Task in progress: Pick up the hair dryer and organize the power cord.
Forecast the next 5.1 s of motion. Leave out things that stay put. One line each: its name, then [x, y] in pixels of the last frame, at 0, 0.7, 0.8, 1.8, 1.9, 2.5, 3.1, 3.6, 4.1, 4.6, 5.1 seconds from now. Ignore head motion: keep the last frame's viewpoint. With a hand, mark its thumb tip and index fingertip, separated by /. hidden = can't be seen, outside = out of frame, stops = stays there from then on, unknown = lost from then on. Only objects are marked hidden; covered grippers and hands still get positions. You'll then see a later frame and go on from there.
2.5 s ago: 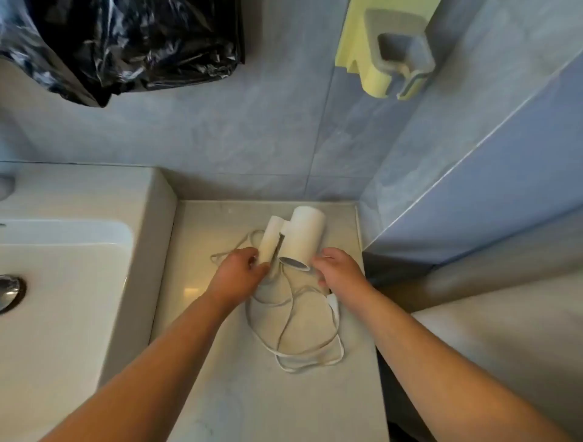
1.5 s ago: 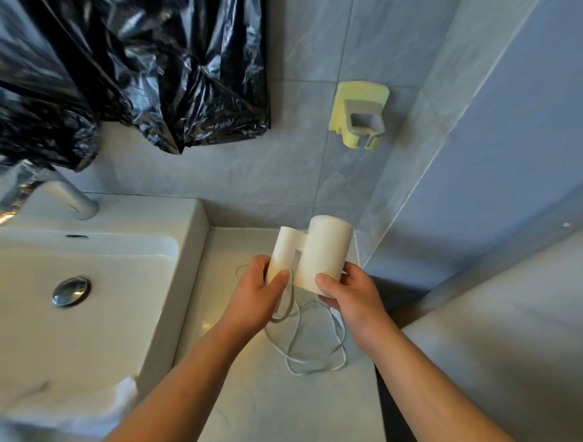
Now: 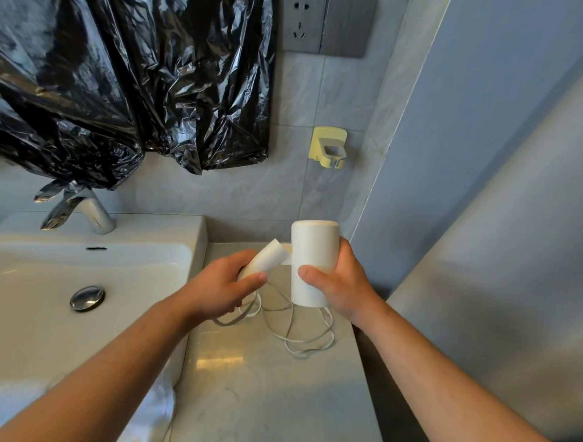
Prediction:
white hair dryer with power cord: [305, 261] [304, 269] [301, 264] [250, 234] [234, 235] [215, 247] [249, 286] [229, 274] [218, 255] [223, 266] [245, 259]
left hand: [267, 273]/[268, 264] [282, 275]/[266, 281] [280, 272]/[264, 278] [252, 253]/[252, 226] [232, 243]/[230, 227] [195, 243]/[210, 242] [273, 250]/[267, 208] [226, 213]/[226, 196] [199, 192]/[204, 185] [201, 206]/[205, 193] [225, 245]/[229, 193]
right hand: [300, 271]/[317, 238] [299, 258]/[311, 242] [294, 255]/[307, 237] [251, 227]/[265, 188] [282, 208]/[288, 188] [297, 233]/[303, 210] [247, 198]/[247, 172] [251, 232]/[253, 248] [246, 230]/[265, 259] [224, 273]/[216, 251] [245, 269]/[248, 227]

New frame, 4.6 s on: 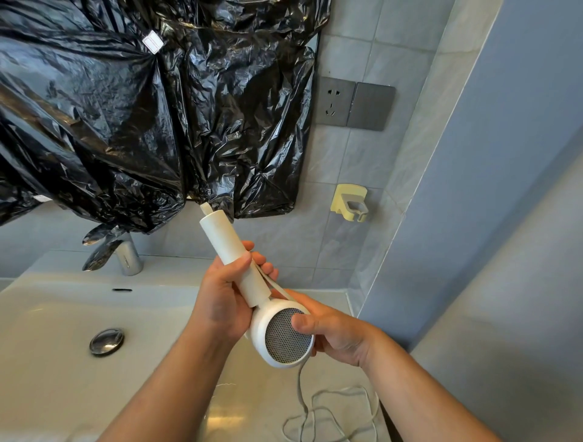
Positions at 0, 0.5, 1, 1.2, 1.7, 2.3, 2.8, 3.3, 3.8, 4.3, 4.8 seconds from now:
white hair dryer with power cord: [271, 316] [288, 309] [291, 319] [290, 318] [307, 267] [288, 254] [302, 304] [317, 329] [324, 327] [323, 304] [294, 290]
left hand: [255, 258]/[256, 246] [273, 296]/[278, 247] [269, 316]/[256, 290] [269, 313]/[258, 288] [283, 277]/[265, 264] [251, 280]/[243, 265] [263, 305]/[270, 283] [288, 304]/[287, 290] [285, 306]/[288, 289] [288, 308]/[291, 287] [259, 293]/[271, 259]
right hand: [278, 323]/[259, 300] [291, 319]/[287, 277] [325, 283]/[306, 276] [320, 284]/[313, 278] [290, 283]/[280, 276] [285, 296]/[289, 315] [305, 274]/[305, 275] [312, 284]/[314, 271] [318, 267]/[318, 277] [364, 244]/[315, 266] [308, 267]/[310, 272]

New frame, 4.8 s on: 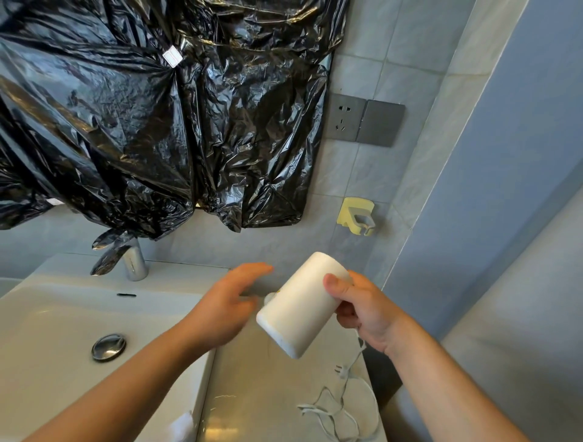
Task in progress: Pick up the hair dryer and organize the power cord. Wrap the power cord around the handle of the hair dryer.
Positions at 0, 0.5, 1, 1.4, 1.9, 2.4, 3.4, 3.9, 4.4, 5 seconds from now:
white hair dryer with power cord: [303, 304] [259, 261] [262, 263] [280, 272] [291, 278] [276, 290] [286, 286] [278, 306] [289, 360] [287, 387]
left hand: [266, 306]/[280, 271] [273, 275]/[267, 266] [250, 264]/[266, 263] [250, 253]/[288, 275] [295, 318]/[286, 263] [273, 274]/[273, 268] [293, 274]/[280, 270] [284, 296]/[286, 291] [300, 371]/[291, 328] [299, 413]/[285, 354]
right hand: [319, 282]/[319, 286] [293, 277]/[284, 264] [291, 279]/[290, 285] [300, 271]/[303, 260] [312, 271]/[310, 273] [296, 284]/[298, 270] [296, 289]/[304, 272] [312, 336]/[305, 320] [311, 361]/[313, 357] [310, 383]/[324, 383]

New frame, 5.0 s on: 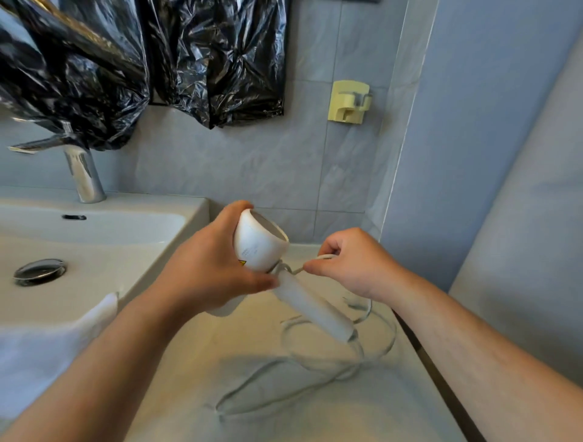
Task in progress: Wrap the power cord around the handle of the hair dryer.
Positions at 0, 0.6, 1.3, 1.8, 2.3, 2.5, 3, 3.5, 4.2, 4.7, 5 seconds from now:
white hair dryer with power cord: [266, 262] [259, 201] [262, 192] [260, 189] [255, 188] [262, 196] [269, 204] [253, 237] [271, 205] [256, 183] [243, 178]
left hand: [282, 284]/[258, 209] [286, 227]/[233, 161] [293, 203]/[238, 149] [285, 194]/[243, 154] [264, 177]/[245, 171] [271, 176]/[268, 182] [277, 181]/[278, 185] [268, 233]/[274, 216] [296, 225]/[259, 153] [291, 203]/[232, 133] [278, 192]/[210, 132]
right hand: [301, 265]/[322, 268] [303, 187]/[322, 218] [305, 192]/[289, 192] [300, 189]/[283, 197] [288, 194]/[277, 186] [288, 200]/[275, 191] [287, 204]/[290, 196] [298, 251]/[303, 232] [308, 227]/[298, 226] [303, 214]/[280, 187] [295, 205]/[275, 174]

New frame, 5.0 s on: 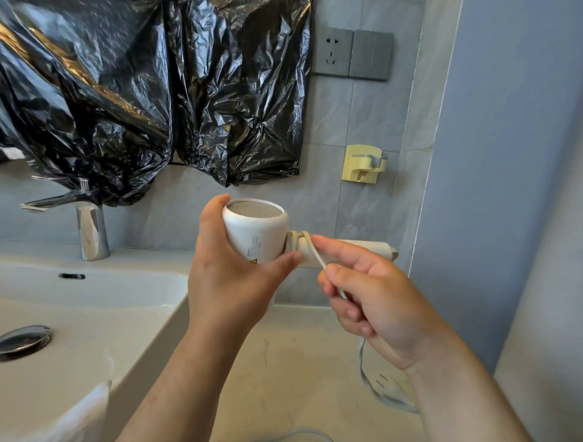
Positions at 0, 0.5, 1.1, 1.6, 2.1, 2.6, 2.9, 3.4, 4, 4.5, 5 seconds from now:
white hair dryer with power cord: [269, 242] [266, 239] [278, 268] [295, 281] [290, 304] [301, 331] [306, 295] [265, 253] [278, 261] [285, 294] [292, 306]
left hand: [306, 258]/[238, 194] [304, 248]/[231, 191] [287, 252]/[280, 241] [315, 263]/[296, 249] [312, 291]/[312, 276] [316, 368]/[314, 263] [324, 328]/[303, 235] [305, 256]/[236, 203] [290, 250]/[265, 226] [300, 269]/[292, 264] [292, 257]/[323, 293]
right hand: [325, 272]/[303, 238] [320, 266]/[298, 238] [310, 281]/[321, 237] [319, 282]/[316, 254] [333, 326]/[317, 290] [343, 349]/[331, 349] [339, 293]/[332, 296] [324, 266]/[315, 265] [318, 266]/[325, 254] [307, 281]/[304, 283] [319, 264]/[316, 268]

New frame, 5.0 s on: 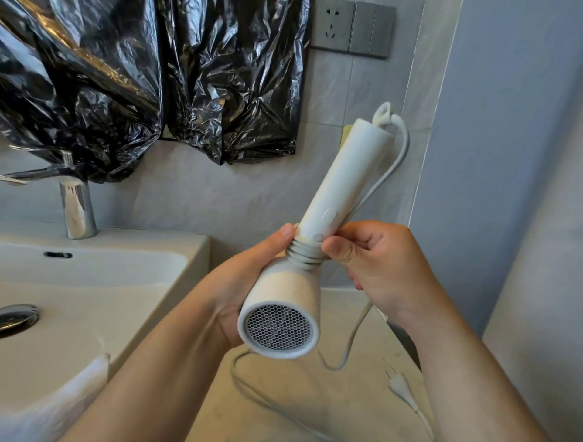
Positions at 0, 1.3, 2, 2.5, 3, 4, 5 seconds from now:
white hair dryer with power cord: [295, 278] [291, 264] [281, 226] [245, 207] [264, 230] [301, 228] [278, 240]
left hand: [296, 230]/[327, 267] [308, 309]/[297, 206] [309, 267]/[274, 177] [300, 218]/[210, 152] [286, 211]/[236, 190] [253, 236]/[289, 225] [246, 191]/[281, 216]
right hand: [324, 236]/[320, 242] [332, 292]/[315, 296] [331, 235]/[320, 239] [301, 227]/[295, 200] [305, 226]/[297, 199] [348, 213]/[344, 226] [323, 247]/[315, 226]

